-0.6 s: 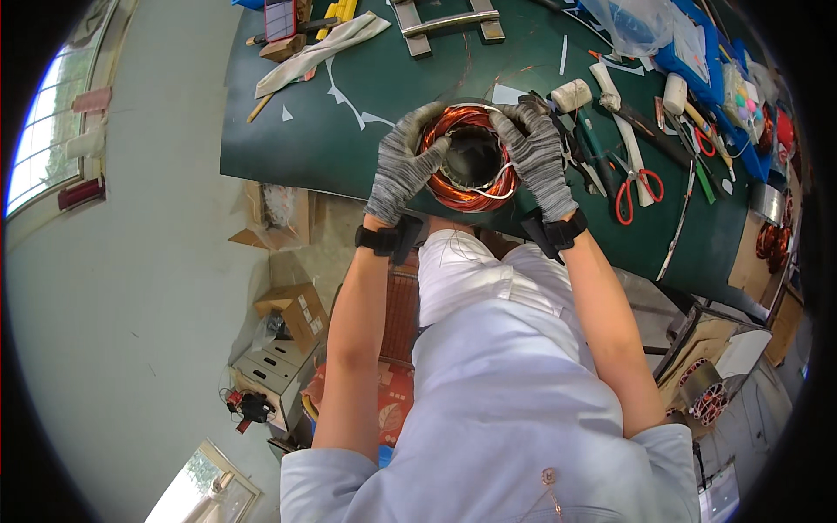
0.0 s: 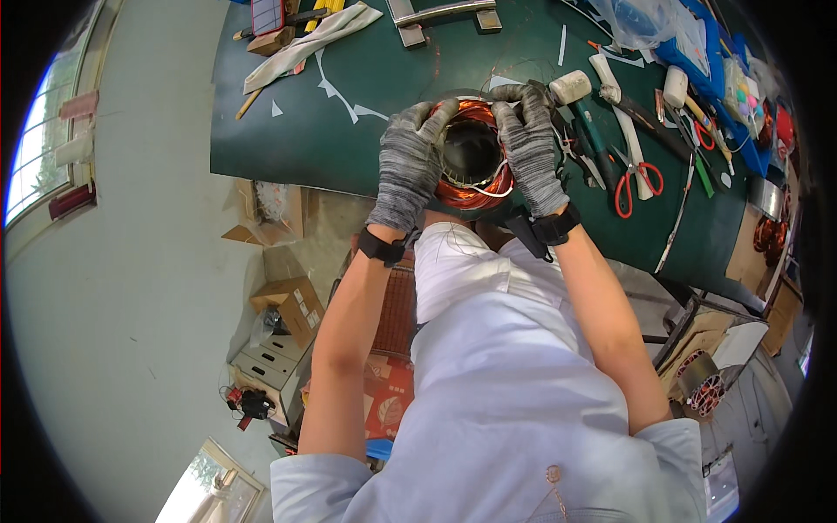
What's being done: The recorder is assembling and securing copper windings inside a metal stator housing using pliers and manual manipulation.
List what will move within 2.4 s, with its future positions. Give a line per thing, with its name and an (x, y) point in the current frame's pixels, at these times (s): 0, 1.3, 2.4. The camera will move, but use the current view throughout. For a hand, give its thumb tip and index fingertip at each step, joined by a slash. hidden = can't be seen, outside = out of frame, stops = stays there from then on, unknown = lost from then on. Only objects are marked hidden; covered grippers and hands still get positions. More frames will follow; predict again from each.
left hand: (440, 130)/(454, 105) (359, 275)/(359, 255) (572, 231)/(607, 195)
right hand: (500, 106)/(497, 98) (618, 239)/(606, 251) (611, 251)/(613, 253)

